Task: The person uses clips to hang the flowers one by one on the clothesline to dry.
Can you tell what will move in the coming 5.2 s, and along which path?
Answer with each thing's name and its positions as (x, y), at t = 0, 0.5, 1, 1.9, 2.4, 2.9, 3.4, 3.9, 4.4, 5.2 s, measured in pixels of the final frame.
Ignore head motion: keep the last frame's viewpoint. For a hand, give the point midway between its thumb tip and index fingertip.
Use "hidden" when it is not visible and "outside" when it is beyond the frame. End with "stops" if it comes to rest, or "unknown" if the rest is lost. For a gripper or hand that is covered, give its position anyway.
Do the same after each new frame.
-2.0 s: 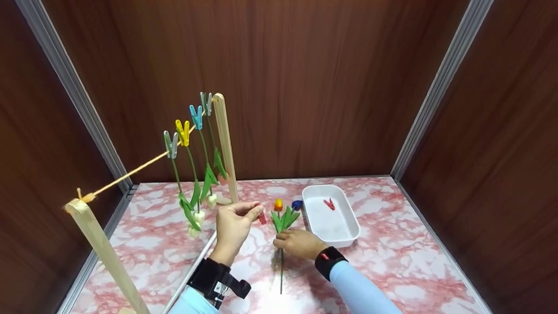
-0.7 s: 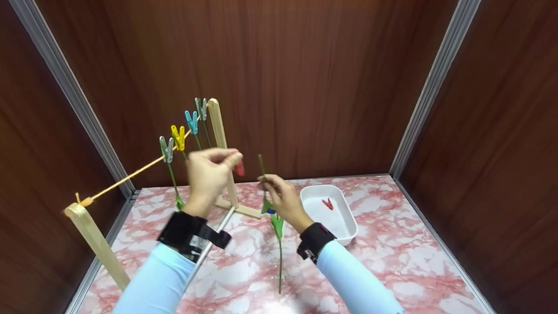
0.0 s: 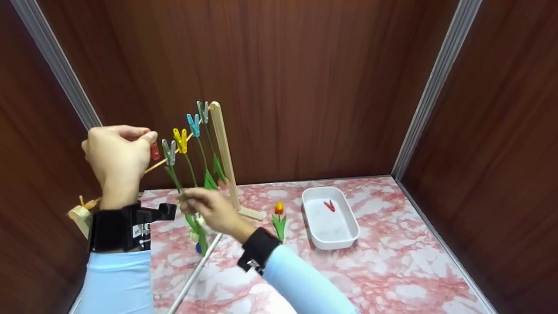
blue artificial tulip: (191, 219) (180, 225) (188, 223) (184, 223) (177, 226) (180, 222) (178, 217) stops
red clothespin: (154, 150) (155, 159) (152, 156) (154, 160) (156, 164) (151, 153) (151, 153) (153, 156) stops
left hand: (155, 126) (154, 138) (152, 133) (155, 142) (157, 147) (157, 147) (159, 145) (181, 137) (258, 199) (271, 234)
right hand: (188, 197) (170, 200) (173, 202) (169, 191) (165, 193) (166, 190) (188, 198) (267, 180) (321, 196) (334, 208)

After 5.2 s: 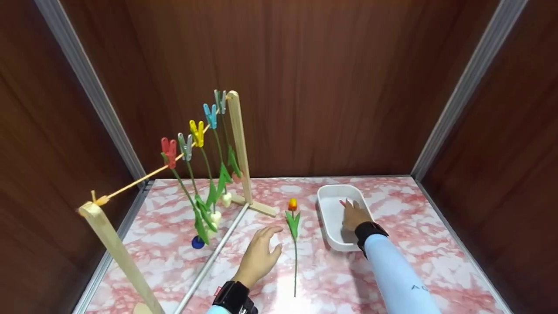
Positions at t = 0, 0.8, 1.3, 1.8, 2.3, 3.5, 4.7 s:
red clothespin: (344, 204) (342, 208) (342, 209) (344, 209) (325, 216) (296, 253) (297, 219)
left hand: (286, 234) (292, 239) (290, 243) (290, 234) (307, 226) (302, 238) (300, 208)
right hand: (350, 208) (346, 210) (348, 221) (345, 205) (326, 210) (302, 248) (300, 219)

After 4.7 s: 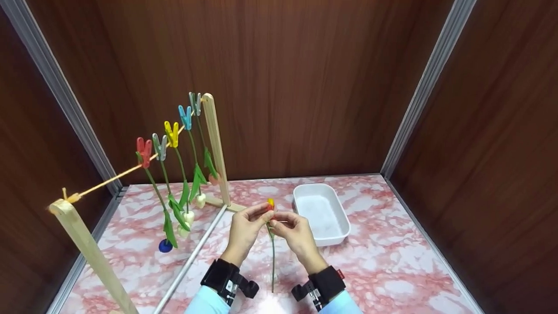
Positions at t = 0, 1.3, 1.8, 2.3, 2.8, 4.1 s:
orange artificial tulip: (273, 241) (273, 241) (271, 237) (256, 226) (187, 216) (155, 221)
red clothespin: (269, 209) (262, 215) (258, 211) (219, 161) (134, 142) (122, 151)
left hand: (275, 205) (266, 199) (262, 195) (226, 143) (137, 114) (127, 142)
right hand: (275, 216) (282, 243) (272, 252) (245, 219) (187, 209) (151, 211)

